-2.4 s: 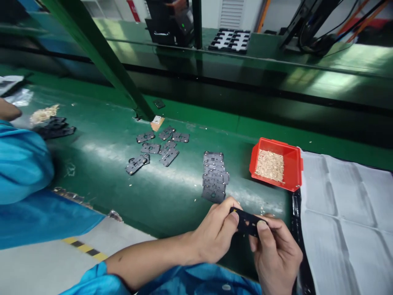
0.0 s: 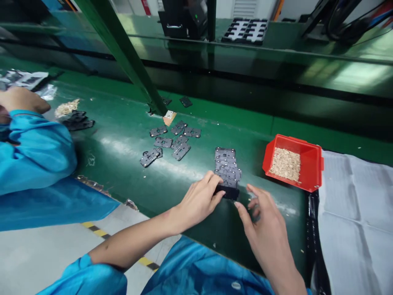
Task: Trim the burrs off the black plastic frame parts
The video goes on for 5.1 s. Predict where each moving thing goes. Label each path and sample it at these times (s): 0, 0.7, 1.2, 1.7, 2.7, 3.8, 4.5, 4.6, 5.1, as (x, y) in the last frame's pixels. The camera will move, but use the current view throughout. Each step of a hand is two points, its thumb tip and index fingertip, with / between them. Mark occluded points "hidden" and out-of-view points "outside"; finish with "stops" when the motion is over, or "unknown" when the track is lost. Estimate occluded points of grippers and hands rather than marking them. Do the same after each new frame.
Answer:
stack of black plastic frame parts: (226, 168) (214, 172) (226, 181) outside outside outside outside outside outside
right hand: (241, 201)/(246, 185) (212, 171)/(218, 163) (219, 182)/(227, 173) outside unknown

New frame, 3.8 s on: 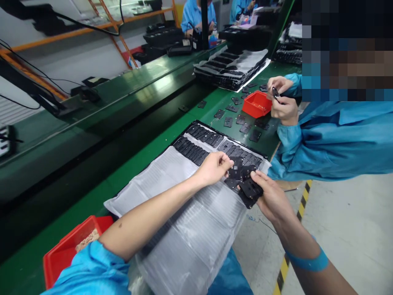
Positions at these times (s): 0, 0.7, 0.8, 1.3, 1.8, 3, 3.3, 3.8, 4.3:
stack of black plastic frame parts: (247, 184) (238, 181) (239, 184) (243, 180) (235, 176) (230, 169) (220, 162) (219, 160) (227, 160)
left hand: (234, 164)/(229, 168) (238, 159)/(232, 165) (232, 156)/(227, 162) (231, 172)/(229, 166) (223, 162)/(218, 164) (218, 167)/(212, 166) (217, 156)/(213, 159) (214, 160)/(209, 156) (216, 161)/(212, 161)
right hand: (249, 171)/(249, 172) (237, 168)/(235, 165) (238, 167)/(236, 162) (237, 163)/(240, 161) (227, 152)/(227, 156) (222, 142)/(224, 151) (216, 136)/(215, 149) (220, 142)/(223, 147) (226, 142)/(227, 148)

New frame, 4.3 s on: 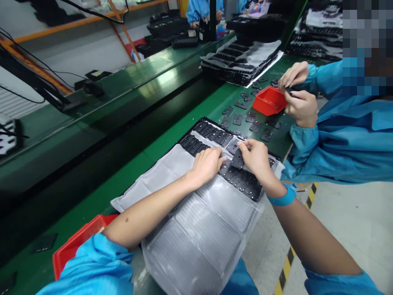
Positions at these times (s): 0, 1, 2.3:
stack of black plastic frame parts: (239, 161) (251, 184) (251, 184)
flat black plastic plate: hidden (283, 187) (284, 207)
left hand: (226, 162)/(223, 161) (241, 180)/(239, 166) (238, 200)/(240, 170)
right hand: (237, 141)/(238, 149) (280, 163)/(277, 168) (291, 189)/(282, 189)

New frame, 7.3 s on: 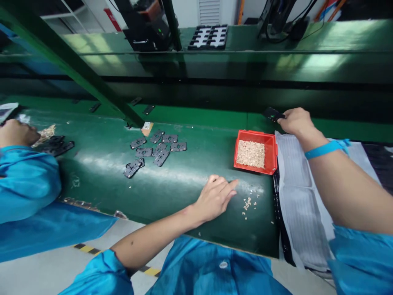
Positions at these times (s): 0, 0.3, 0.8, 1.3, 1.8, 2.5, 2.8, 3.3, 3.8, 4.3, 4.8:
black plastic frame part: (274, 115) (264, 139) (234, 214) (241, 215) (227, 201) (238, 212) (235, 212) (225, 202) (227, 202) (229, 203) (232, 205)
left hand: (231, 191)/(237, 182) (221, 193)/(231, 176) (232, 219)/(235, 213) (240, 217)/(238, 219) (233, 205)/(222, 212) (241, 214)/(229, 220) (227, 205)/(221, 217) (215, 196)/(210, 206) (217, 199)/(212, 206) (223, 199)/(218, 209) (227, 200)/(222, 212)

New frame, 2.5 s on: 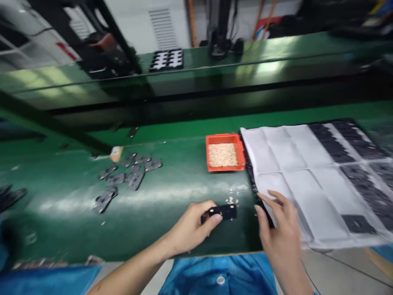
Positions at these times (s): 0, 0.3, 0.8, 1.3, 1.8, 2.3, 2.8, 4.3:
black plastic frame part: (219, 214) (215, 215) (204, 209) (207, 208) (209, 208) (212, 209) (209, 203) (213, 211)
left hand: (221, 215)/(213, 226) (205, 210)/(202, 226) (194, 205)/(191, 217) (197, 207)/(193, 217) (202, 206)/(200, 218) (205, 206)/(203, 220) (203, 200)/(200, 213) (200, 203)/(202, 222)
right hand: (258, 207)/(253, 197) (219, 218)/(221, 235) (205, 212)/(204, 226) (208, 209)/(206, 224) (221, 211)/(216, 209) (227, 210)/(218, 209) (232, 211)/(227, 217) (219, 208)/(215, 206)

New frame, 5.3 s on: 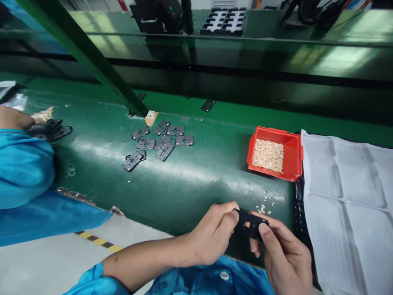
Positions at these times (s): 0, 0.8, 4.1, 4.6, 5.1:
black plastic frame part: (251, 225) (252, 227) (218, 117) (199, 157) (203, 168)
left hand: (237, 208)/(231, 227) (238, 208)/(230, 226) (218, 118)/(220, 112) (196, 155)/(204, 157) (224, 228)/(227, 240)
right hand: (261, 226)/(251, 217) (265, 228)/(250, 224) (295, 99)/(309, 97) unknown

